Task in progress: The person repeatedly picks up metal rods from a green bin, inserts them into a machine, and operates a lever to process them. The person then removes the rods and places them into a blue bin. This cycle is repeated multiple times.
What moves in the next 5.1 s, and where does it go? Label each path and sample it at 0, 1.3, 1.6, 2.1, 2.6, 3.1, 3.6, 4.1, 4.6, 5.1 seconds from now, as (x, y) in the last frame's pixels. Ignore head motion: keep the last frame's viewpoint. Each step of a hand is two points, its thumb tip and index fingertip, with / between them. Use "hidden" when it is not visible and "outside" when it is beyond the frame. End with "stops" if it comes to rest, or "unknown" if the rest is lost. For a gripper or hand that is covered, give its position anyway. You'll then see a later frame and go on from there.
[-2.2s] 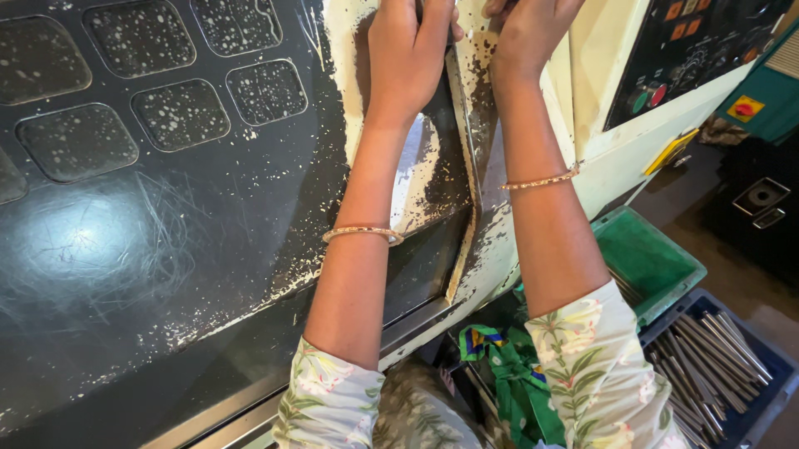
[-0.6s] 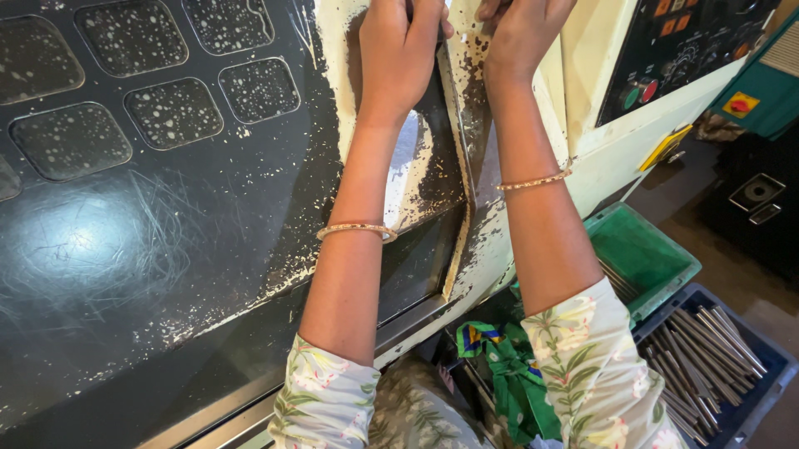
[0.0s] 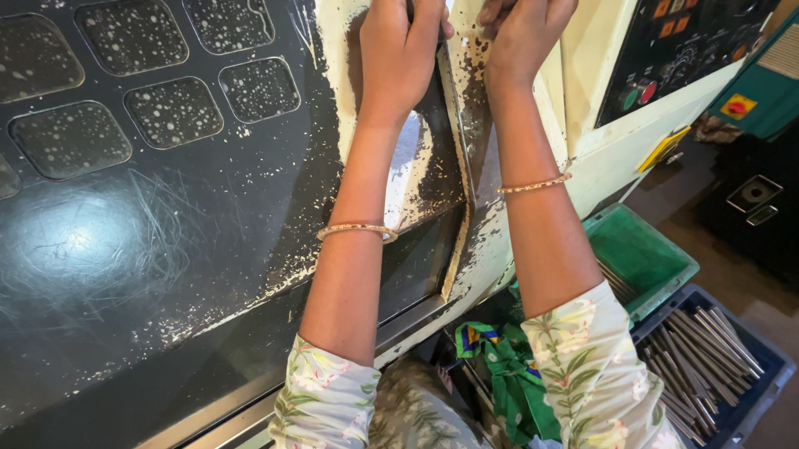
left hand: outside/(430, 7) outside/(426, 6) outside/(424, 1) outside outside outside outside outside outside outside

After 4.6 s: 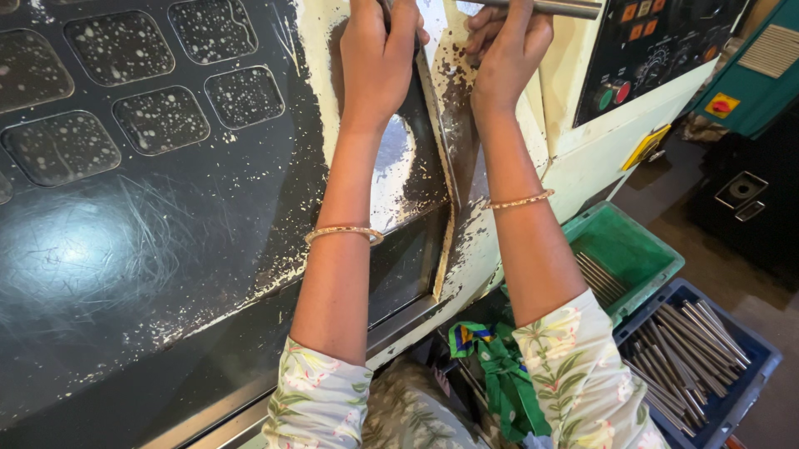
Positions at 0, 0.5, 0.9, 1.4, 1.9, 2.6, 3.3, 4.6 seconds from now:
steel rod: (528, 5) (527, 5) (526, 5) (527, 9) (527, 12) (529, 16) (529, 21) (531, 25)
right hand: outside/(500, 12) outside/(500, 17) outside/(501, 16) outside/(501, 11) outside/(504, 6) (533, 2)/(507, 8) (536, 5)/(507, 13) (538, 9)/(514, 14)

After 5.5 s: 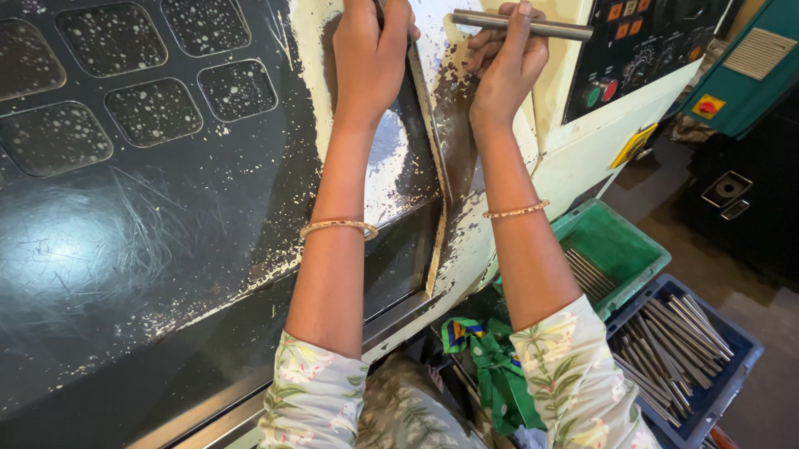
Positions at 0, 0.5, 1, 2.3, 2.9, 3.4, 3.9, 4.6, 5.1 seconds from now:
left hand: outside/(391, 4) outside/(396, 12) outside/(395, 12) outside/(395, 13) outside/(395, 20) (397, 0)/(395, 19) (393, 5)/(397, 24) stops
right hand: (529, 11)/(505, 15) (529, 12)/(504, 16) (529, 12)/(504, 16) (526, 15)/(501, 19) (525, 12)/(499, 18) (523, 17)/(499, 23) (520, 16)/(494, 35) (520, 19)/(495, 36) (525, 23)/(500, 33)

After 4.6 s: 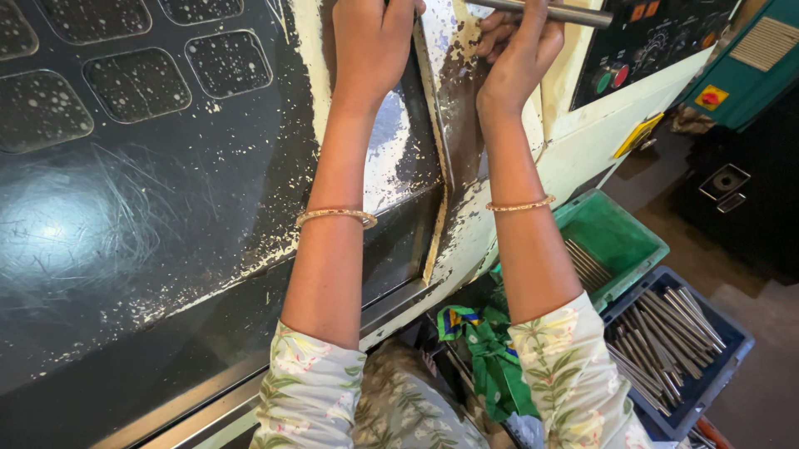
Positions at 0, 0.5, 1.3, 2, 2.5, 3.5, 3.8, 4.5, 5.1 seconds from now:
dark sliding machine door with windows and handle: (196, 165) (196, 165) (196, 165) (196, 165) (196, 165) (196, 165) (196, 165) (206, 167) (154, 180)
left hand: outside/(410, 2) outside/(412, 2) outside outside outside (423, 4)/outside (424, 5)/outside (428, 5)/outside (388, 10)/outside
right hand: outside/(516, 18) (550, 5)/(522, 15) outside outside/(517, 2) stops

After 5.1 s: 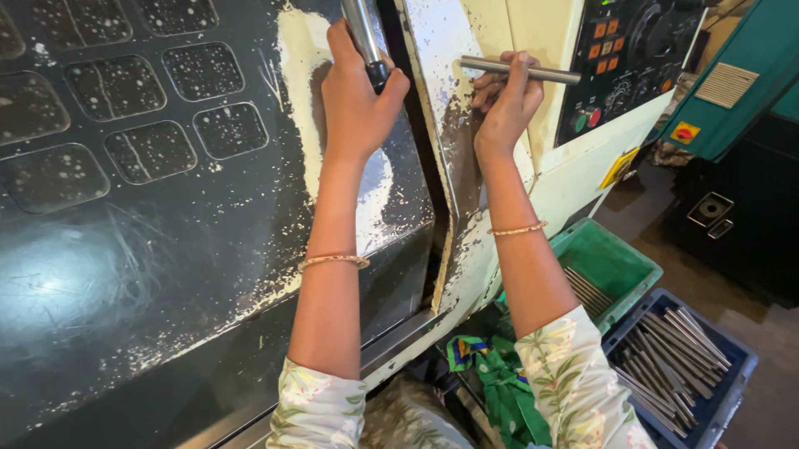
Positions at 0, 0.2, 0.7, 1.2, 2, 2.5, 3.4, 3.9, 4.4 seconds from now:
dark sliding machine door with windows and handle: (198, 221) (177, 228) (156, 236) (143, 239) (138, 251) (142, 261) (177, 234) (153, 192) (152, 137)
steel rod: (519, 70) (519, 70) (521, 74) (519, 77) (518, 79) (546, 81) (364, 131) (243, 156) (247, 132)
machined steel rod: hidden hidden hidden hidden hidden hidden (213, 136) (213, 136) (234, 136)
left hand: (396, 69)/(357, 17) (377, 75)/(339, 23) (357, 84)/(317, 29) (349, 85)/(307, 36) (346, 90)/(312, 44) (285, 106)/(251, 75) (136, 147)/(78, 100) (146, 155)/(72, 117) (151, 157)/(80, 116)
right hand: (528, 54)/(503, 59) (526, 55)/(504, 60) (530, 58)/(507, 63) (527, 62)/(505, 64) (527, 64)/(504, 67) (555, 69)/(532, 72) (293, 187)/(289, 148) (226, 171)/(220, 167) (245, 139)/(239, 138)

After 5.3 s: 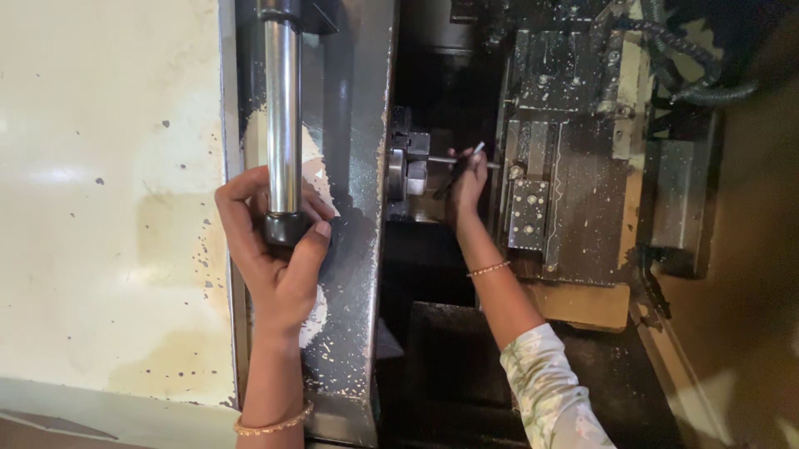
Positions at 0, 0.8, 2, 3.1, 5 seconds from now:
dark sliding machine door with windows and handle: (312, 224) (312, 224) (312, 224) (311, 243) (472, 356)
steel rod: (459, 161) (441, 161) (439, 158) (427, 172) hidden
machined steel rod: (467, 165) (452, 178) (446, 177) hidden outside
left hand: (322, 223)/(275, 180) (326, 220)/(278, 178) (322, 212)/(280, 174) (328, 203)/(291, 173) (675, 271)/(650, 228)
right hand: (474, 154)/(463, 155) (441, 180)/(448, 162) (427, 179)/(450, 153) (430, 397)/(417, 383) outside

